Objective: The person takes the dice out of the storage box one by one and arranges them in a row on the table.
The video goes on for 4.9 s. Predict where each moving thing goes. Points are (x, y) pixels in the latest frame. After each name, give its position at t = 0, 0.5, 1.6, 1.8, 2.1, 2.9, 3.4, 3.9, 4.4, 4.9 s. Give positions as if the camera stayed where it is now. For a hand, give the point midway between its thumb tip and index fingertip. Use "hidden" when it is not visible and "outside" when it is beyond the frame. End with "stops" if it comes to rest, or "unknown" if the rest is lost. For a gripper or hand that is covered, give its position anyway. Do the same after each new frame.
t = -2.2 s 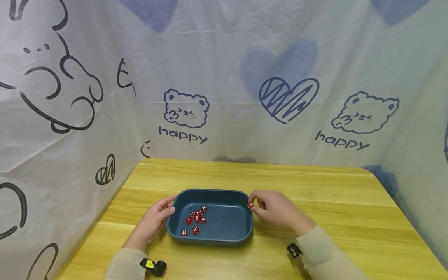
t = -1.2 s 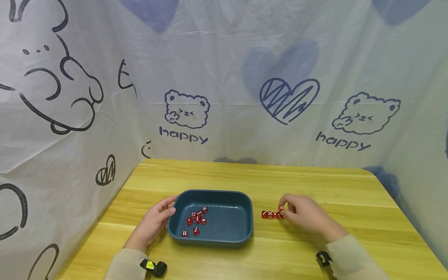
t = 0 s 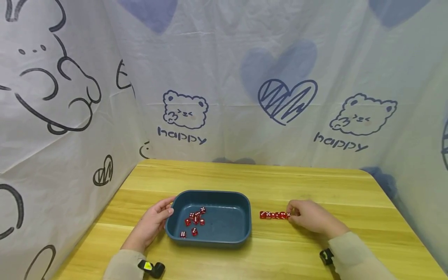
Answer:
right hand: (284, 213) (284, 214) (265, 207) (260, 209) (251, 210) (230, 214) (215, 217) (201, 220) (191, 223) (191, 227)

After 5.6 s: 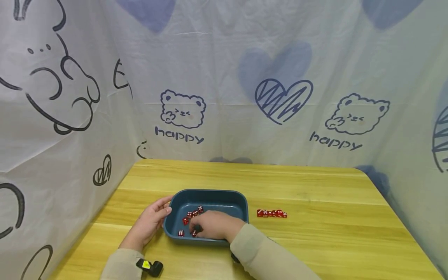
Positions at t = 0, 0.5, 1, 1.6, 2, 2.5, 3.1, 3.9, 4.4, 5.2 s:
red die with white pips: (194, 233) (196, 234) (194, 231) (195, 228) (199, 224) (204, 222) (213, 216) (224, 211) (233, 208) (247, 206)
right hand: (194, 231) (196, 232) (194, 228) (193, 226) (196, 222) (201, 219) (210, 213) (220, 209) (229, 206) (242, 203)

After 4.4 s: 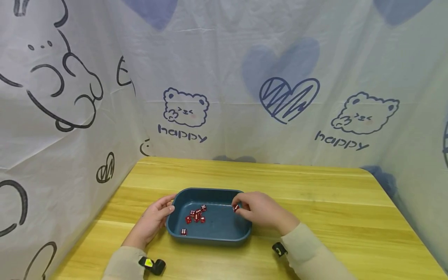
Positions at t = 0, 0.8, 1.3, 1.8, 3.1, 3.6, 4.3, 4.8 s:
red die with white pips: (236, 208) (250, 206) (261, 205) (276, 207) (294, 213) (293, 214) hidden hidden
right hand: (232, 205) (245, 203) (256, 202) (269, 204) (287, 210) (286, 211) (283, 209) (271, 206)

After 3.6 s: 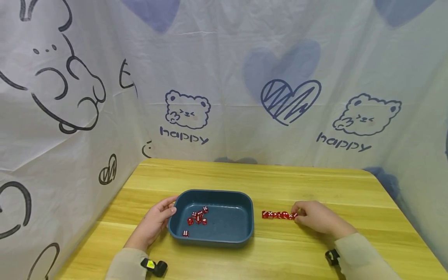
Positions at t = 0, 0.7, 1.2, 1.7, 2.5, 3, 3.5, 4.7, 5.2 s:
right hand: (288, 213) (285, 211) (273, 208) (259, 209) (235, 211) (223, 215) (211, 218) (205, 223) (208, 228)

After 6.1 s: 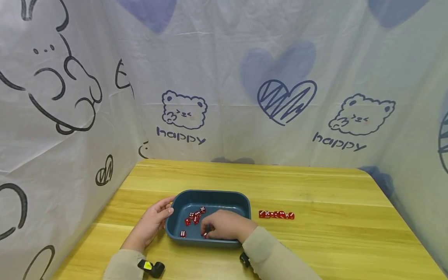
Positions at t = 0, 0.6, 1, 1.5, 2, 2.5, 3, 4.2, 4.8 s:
red die with white pips: (206, 234) (202, 227) (205, 221) (216, 214) (229, 209) (249, 206) (275, 205) (298, 212) (297, 215)
right hand: (204, 231) (200, 224) (203, 217) (213, 211) (226, 206) (244, 204) (268, 201) (290, 207) (290, 211)

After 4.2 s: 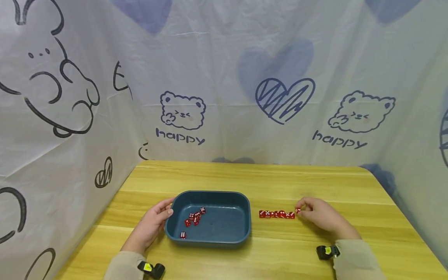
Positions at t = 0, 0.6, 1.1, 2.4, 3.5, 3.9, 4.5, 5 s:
right hand: (291, 207) (290, 210) (290, 211) (280, 202) (253, 207) (244, 207) (232, 211) (225, 213)

